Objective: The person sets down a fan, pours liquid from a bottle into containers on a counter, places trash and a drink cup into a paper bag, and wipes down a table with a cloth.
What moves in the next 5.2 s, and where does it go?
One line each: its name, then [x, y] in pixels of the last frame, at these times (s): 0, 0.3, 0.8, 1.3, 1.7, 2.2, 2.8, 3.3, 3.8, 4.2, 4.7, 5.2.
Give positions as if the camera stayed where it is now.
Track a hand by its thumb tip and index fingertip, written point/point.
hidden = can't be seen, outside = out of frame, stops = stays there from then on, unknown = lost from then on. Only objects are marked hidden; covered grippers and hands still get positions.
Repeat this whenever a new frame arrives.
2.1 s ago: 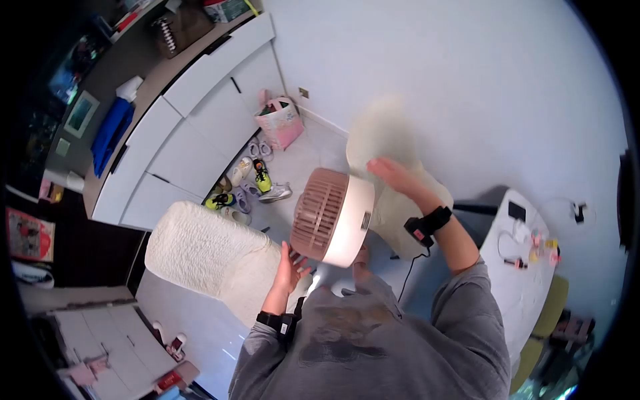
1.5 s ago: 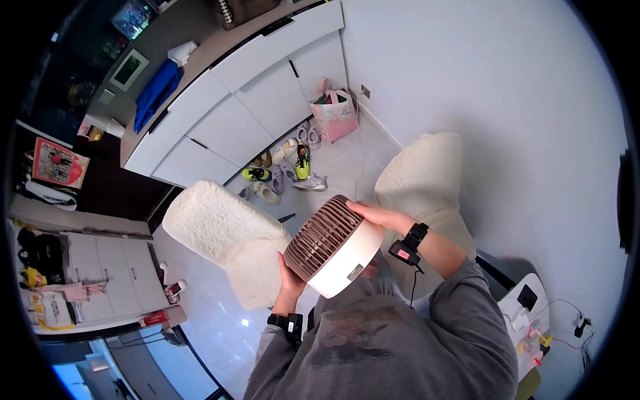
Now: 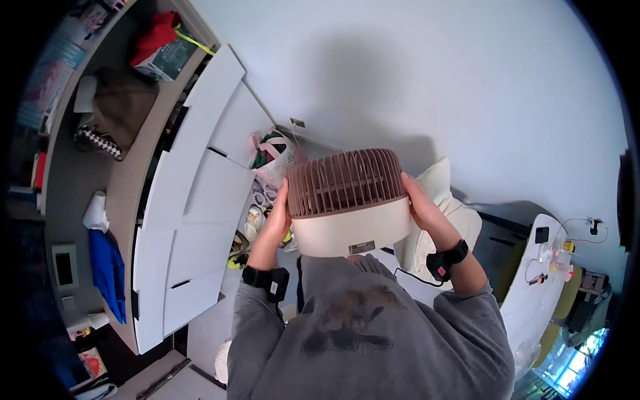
brown and white pedestal fan: [348, 202] [367, 188] [380, 207] [362, 181] [342, 148] [330, 124] [331, 119] [338, 115] stops
cream covered chair: [440, 215] [440, 215] [440, 215] [440, 215] [440, 215] [440, 215] [440, 215] [440, 215] [439, 226] [416, 206] [406, 209] [422, 204]
left hand: [281, 180]/[296, 178] [315, 154]/[330, 163] [355, 168]/[356, 168] [336, 141]/[340, 144] [310, 113]/[317, 122] [297, 92]/[312, 103] [291, 90]/[304, 100] [446, 166]/[445, 145] [425, 176]/[424, 170] [404, 148]/[405, 142] [392, 144]/[400, 134] [422, 236]/[428, 222]
right hand: [402, 176]/[390, 175] [423, 172]/[406, 170] [435, 210]/[418, 203] [417, 184]/[401, 178] [392, 149]/[379, 146] [374, 120]/[360, 121] [374, 112]/[375, 123] [445, 203]/[443, 199] [397, 257]/[417, 244] [371, 231]/[384, 216] [346, 226]/[361, 211] [408, 271]/[417, 261]

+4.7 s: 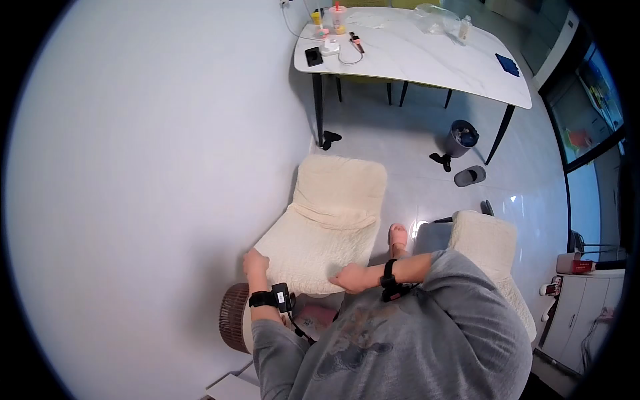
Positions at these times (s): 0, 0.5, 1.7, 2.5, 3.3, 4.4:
cream covered chair: [325, 222] [316, 210] stops
left hand: [264, 259]/[254, 252] [341, 214]/[328, 208] [347, 102]/[340, 103] [335, 94]/[329, 98] [402, 64]/[398, 65] [414, 56]/[410, 57]
right hand: [347, 290]/[331, 279] [377, 223]/[366, 214] [388, 75]/[385, 70] [377, 71]/[377, 71] [434, 68]/[431, 68] [463, 27]/[471, 28]

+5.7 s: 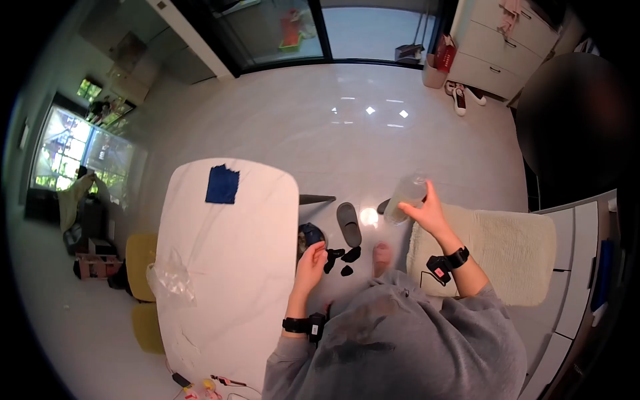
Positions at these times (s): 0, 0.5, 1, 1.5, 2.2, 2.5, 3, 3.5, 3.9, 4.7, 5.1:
clear plastic bottle: [406, 199] [405, 146] [320, 55] [249, 50] [191, 60] [163, 65] [144, 80] [127, 90] [122, 96] [111, 98] [109, 100]
left hand: [325, 253]/[323, 243] [398, 162]/[389, 139] [327, 64]/[317, 61] [255, 56]/[239, 53] [195, 56]/[188, 59] unknown
right hand: [402, 204]/[414, 181] [405, 145]/[410, 126] [322, 44]/[321, 34] [245, 34]/[243, 32] [185, 51]/[182, 53] [159, 60]/[159, 61] [139, 73]/[139, 74] [122, 86]/[122, 86] [117, 92]/[117, 92] [107, 97]/[108, 96] [105, 98]/[106, 97]

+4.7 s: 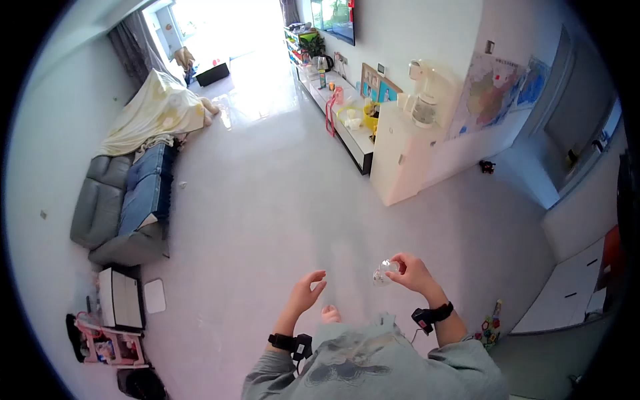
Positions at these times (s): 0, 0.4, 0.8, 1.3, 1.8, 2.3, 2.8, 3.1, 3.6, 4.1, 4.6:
clear plastic bottle: [386, 271] [367, 193] [348, 119] [348, 92] [358, 93] [359, 102] [359, 102] [359, 102] [359, 102] hidden hidden
left hand: [325, 282]/[323, 271] [322, 187]/[322, 183] [304, 123]/[304, 122] [313, 85]/[314, 86] [324, 81]/[325, 81] [328, 83]/[329, 84] [325, 81]/[326, 82] [328, 75]/[329, 76] [331, 84]/[335, 86] [332, 139]/[335, 144] [334, 227]/[337, 234]
right hand: [388, 273]/[393, 262] [366, 177]/[371, 173] [344, 106]/[348, 102] [343, 78]/[348, 78] [355, 82]/[358, 82] [358, 93]/[360, 92] [358, 93]/[363, 93] [355, 89]/[361, 90] [342, 109]/[347, 112] [297, 181]/[300, 187] [270, 247]/[271, 252]

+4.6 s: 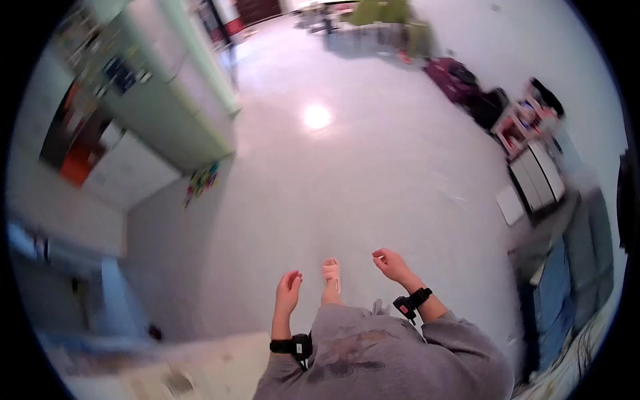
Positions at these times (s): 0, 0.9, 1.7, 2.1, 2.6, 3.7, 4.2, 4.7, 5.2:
left hand: [299, 278]/[298, 272] [361, 165]/[363, 164] [369, 164]/[370, 163] [370, 168]/[373, 167] [376, 171]/[379, 169] [390, 157]/[391, 157] [383, 136]/[384, 135] [382, 110]/[383, 110] [373, 90]/[373, 90]
right hand: [375, 259]/[375, 255] [439, 202]/[439, 202] [444, 200]/[445, 200] [445, 203]/[446, 203] [449, 208]/[451, 208] [461, 192]/[461, 192] [454, 162]/[454, 163] [442, 122]/[443, 124] [429, 97]/[430, 98]

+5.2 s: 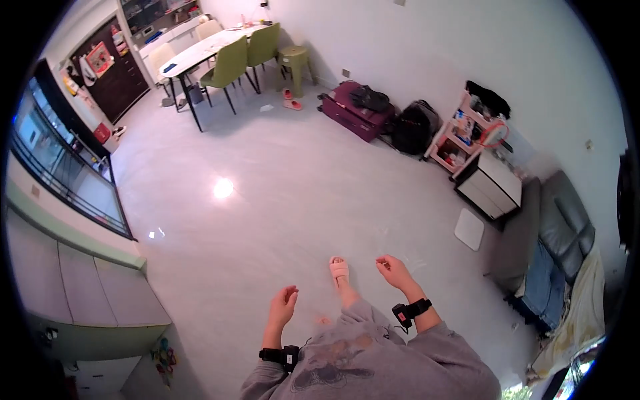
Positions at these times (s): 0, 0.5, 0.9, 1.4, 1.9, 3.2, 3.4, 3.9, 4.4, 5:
white printed paper napkin: hidden hidden hidden hidden [237, 30] [237, 30] [237, 30] [244, 31] [223, 19] [186, 45]
left hand: [295, 293]/[294, 288] [270, 203]/[269, 202] [246, 160]/[246, 160] [216, 114]/[217, 114] [204, 87]/[204, 88] [213, 39]/[213, 39] [217, 40]/[216, 40] [220, 40]/[220, 41] [222, 31]/[213, 30] [181, 56]/[181, 53]
right hand: [378, 264]/[378, 260] [345, 169]/[345, 169] [308, 135]/[308, 136] [263, 92]/[265, 93] [240, 67]/[241, 69] [235, 29]/[236, 29] [235, 36]/[236, 37] [238, 40]/[241, 39] [225, 22]/[220, 26] [192, 48]/[193, 47]

